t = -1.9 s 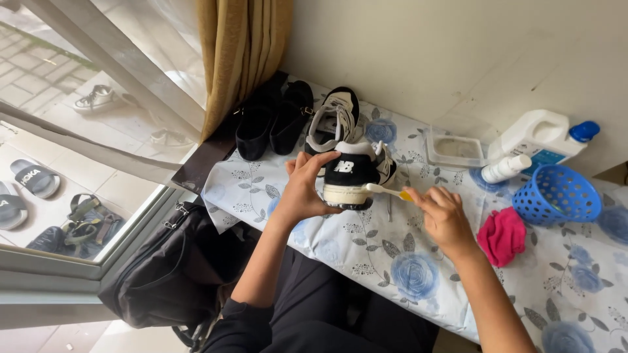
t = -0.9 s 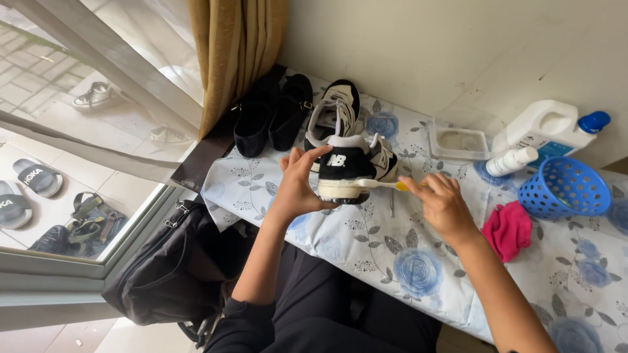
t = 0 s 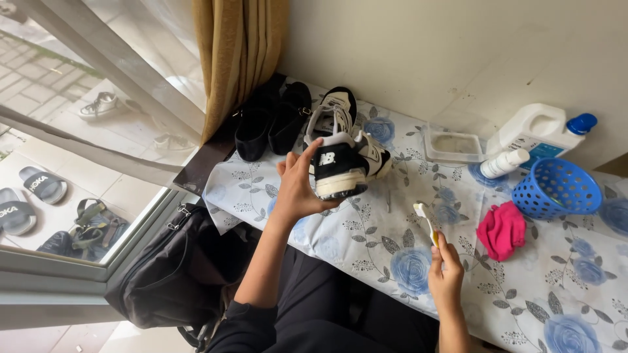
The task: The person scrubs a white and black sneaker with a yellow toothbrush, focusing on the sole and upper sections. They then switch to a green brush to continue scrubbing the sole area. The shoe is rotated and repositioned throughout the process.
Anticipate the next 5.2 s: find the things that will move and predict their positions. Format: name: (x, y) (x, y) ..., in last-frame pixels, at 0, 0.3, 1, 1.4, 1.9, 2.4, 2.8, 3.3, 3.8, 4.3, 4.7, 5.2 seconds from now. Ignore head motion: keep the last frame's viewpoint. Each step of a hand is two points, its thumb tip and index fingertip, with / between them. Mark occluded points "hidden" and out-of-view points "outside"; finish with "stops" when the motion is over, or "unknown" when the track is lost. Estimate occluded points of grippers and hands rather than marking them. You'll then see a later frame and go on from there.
black and white sneaker: (345, 165) (366, 160) (399, 187) (404, 188) (404, 186) (409, 190) (403, 184) stops
yellow and white toothbrush: (432, 231) (451, 249) (430, 220) (436, 224) (460, 235) (437, 232) (506, 259) (434, 228) (445, 228) (422, 231) (449, 244) (445, 243)
left hand: (340, 203)/(320, 141) (370, 195)/(341, 133) (383, 225)/(390, 164) (394, 223)/(403, 170) (394, 221)/(409, 172) (399, 210)/(428, 182) (391, 209)/(413, 171) (392, 215)/(412, 175) (396, 219)/(413, 174) (399, 220)/(414, 176) (399, 221)/(401, 172) (399, 220)/(399, 172)
right hand: (435, 250)/(438, 231) (452, 271)/(458, 251) (443, 226)/(440, 213) (454, 233)/(451, 223) (484, 253)/(479, 237) (446, 235)/(446, 230) (526, 278)/(528, 262) (447, 242)/(444, 228) (462, 245)/(461, 230) (431, 243)/(433, 229) (471, 263)/(466, 246) (468, 267)/(457, 248)

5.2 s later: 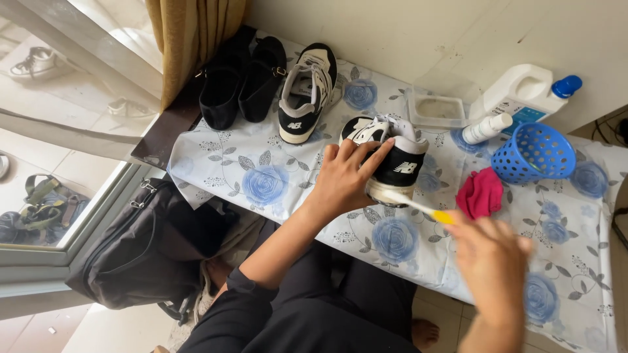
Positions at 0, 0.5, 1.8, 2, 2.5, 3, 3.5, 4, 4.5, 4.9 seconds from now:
black and white sneaker: (388, 154) (379, 153) (349, 153) (337, 146) (414, 120) (356, 148) (337, 141) (335, 140) (339, 149) (339, 146)
yellow and white toothbrush: (434, 213) (425, 194) (385, 184) (422, 186) (466, 183) (374, 194) (378, 177) (350, 191) (401, 154) (381, 158)
left hand: (388, 190)/(390, 140) (372, 187)/(371, 131) (338, 196)/(329, 134) (331, 187)/(299, 129) (407, 162)/(391, 92) (323, 199)/(307, 144) (313, 193)/(283, 147) (311, 192)/(281, 147) (310, 199)/(283, 153) (322, 198)/(289, 153)
right hand: (455, 236)/(446, 218) (441, 212)/(439, 194) (392, 192)/(390, 178) (431, 200)/(432, 187) (464, 197)/(472, 186) (384, 207)/(385, 193) (387, 194)/(383, 181) (360, 212)/(358, 194) (403, 175)/(406, 160) (373, 186)/(383, 166)

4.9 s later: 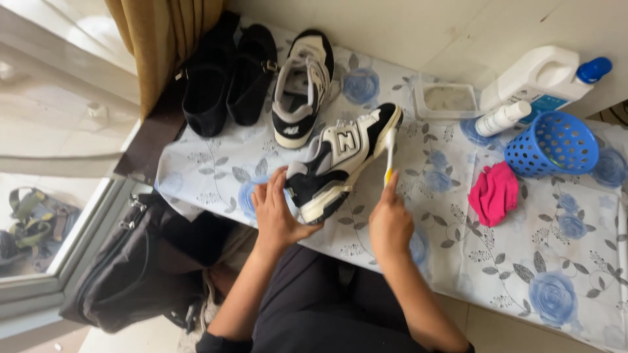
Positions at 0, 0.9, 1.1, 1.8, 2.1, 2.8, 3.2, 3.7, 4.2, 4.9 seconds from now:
black and white sneaker: (343, 160) (334, 153) (335, 154) (357, 161) (361, 163) (368, 163) (365, 164) (372, 165) (388, 156) (380, 154)
yellow and white toothbrush: (390, 167) (384, 162) (414, 130) (403, 156) (408, 154) (414, 138) (418, 135) (458, 121) (479, 105) (473, 105)
left hand: (326, 218)/(287, 172) (309, 216)/(271, 169) (312, 215)/(274, 168) (339, 222)/(306, 179) (342, 224)/(310, 182) (355, 227)/(314, 188) (348, 225)/(311, 187) (344, 220)/(332, 191) (383, 231)/(382, 197) (377, 212)/(374, 205)
right hand: (382, 198)/(392, 176) (392, 189)/(393, 165) (420, 153)/(423, 134) (399, 192)/(411, 165) (400, 187)/(412, 164) (412, 169)/(422, 145) (417, 163)/(427, 138) (457, 146)/(461, 128) (482, 126)/(483, 116) (483, 123)/(482, 116)

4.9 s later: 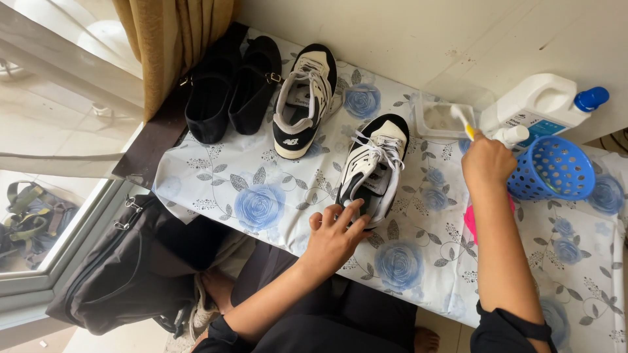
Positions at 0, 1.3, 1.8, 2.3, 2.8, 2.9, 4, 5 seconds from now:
black and white sneaker: (373, 172) (356, 170) (355, 171) (355, 170) (356, 173) (353, 177) (364, 176) (367, 172)
yellow and white toothbrush: (468, 127) (414, 166) (408, 174) (430, 179) (406, 178) (405, 193) (361, 236) (466, 114)
left hand: (367, 229)/(364, 221) (324, 210)/(310, 201) (317, 203)/(304, 195) (317, 202)/(304, 195) (317, 205)/(304, 197) (317, 204)/(304, 197) (348, 219)/(333, 219) (361, 192)/(356, 186)
right hand: (477, 146)/(476, 138) (423, 189)/(419, 177) (424, 198)/(414, 192) (451, 194)/(435, 184) (415, 204)/(409, 188) (410, 221)/(404, 209) (351, 264)/(362, 238) (472, 131)/(472, 124)

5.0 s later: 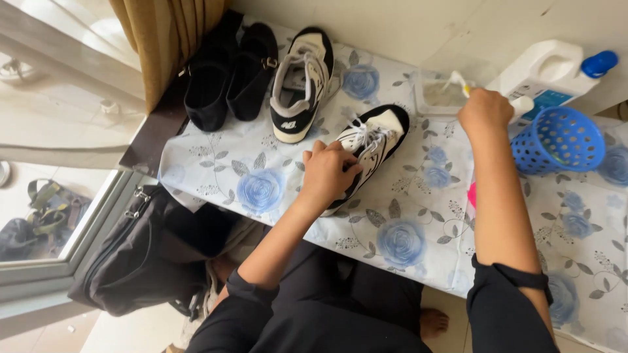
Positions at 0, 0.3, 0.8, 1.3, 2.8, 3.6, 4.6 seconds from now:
yellow and white toothbrush: (466, 89) (441, 135) (375, 188) (379, 178) (422, 125) (412, 146) (414, 194)
left hand: (358, 171)/(353, 165) (356, 167)/(352, 163) (355, 169)/(351, 160) (356, 169)/(352, 162) (352, 187)/(363, 160) (362, 182)/(359, 165) (338, 183)/(340, 182)
right hand: (473, 106)/(473, 99) (443, 168)/(442, 157) (376, 215)/(376, 194) (381, 215)/(382, 190) (441, 153)/(436, 143) (429, 167)/(420, 157) (414, 225)/(418, 203)

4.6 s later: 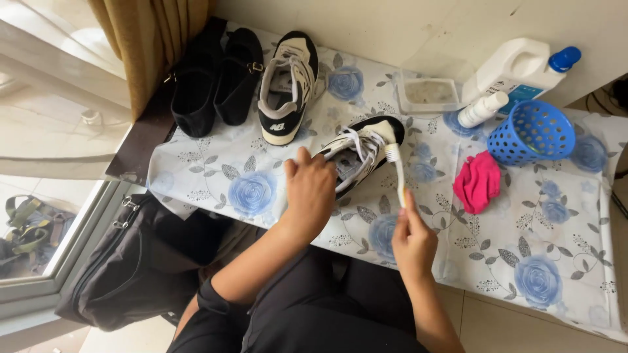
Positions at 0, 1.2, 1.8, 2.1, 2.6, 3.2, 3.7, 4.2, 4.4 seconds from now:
black and white sneaker: (353, 157) (359, 177) (347, 172) (351, 170) (335, 161) (342, 164) (348, 130) (338, 113) (342, 121)
yellow and white toothbrush: (401, 186) (404, 192) (363, 222) (377, 206) (337, 229) (431, 169) (447, 96) (390, 166) (360, 161)
left hand: (328, 179)/(330, 178) (352, 142)/(352, 142) (303, 203)/(300, 196) (331, 210)/(320, 203) (301, 186)/(298, 188) (325, 183)/(317, 184) (317, 112)/(321, 120) (304, 126)/(310, 133) (307, 134)/(311, 140)
right hand: (403, 216)/(405, 194) (404, 220)/(403, 195) (375, 250)/(371, 231) (383, 234)/(381, 214) (355, 258)/(347, 238) (431, 199)/(429, 180) (453, 102)/(451, 99) (391, 197)/(397, 178) (374, 183)/(371, 167)

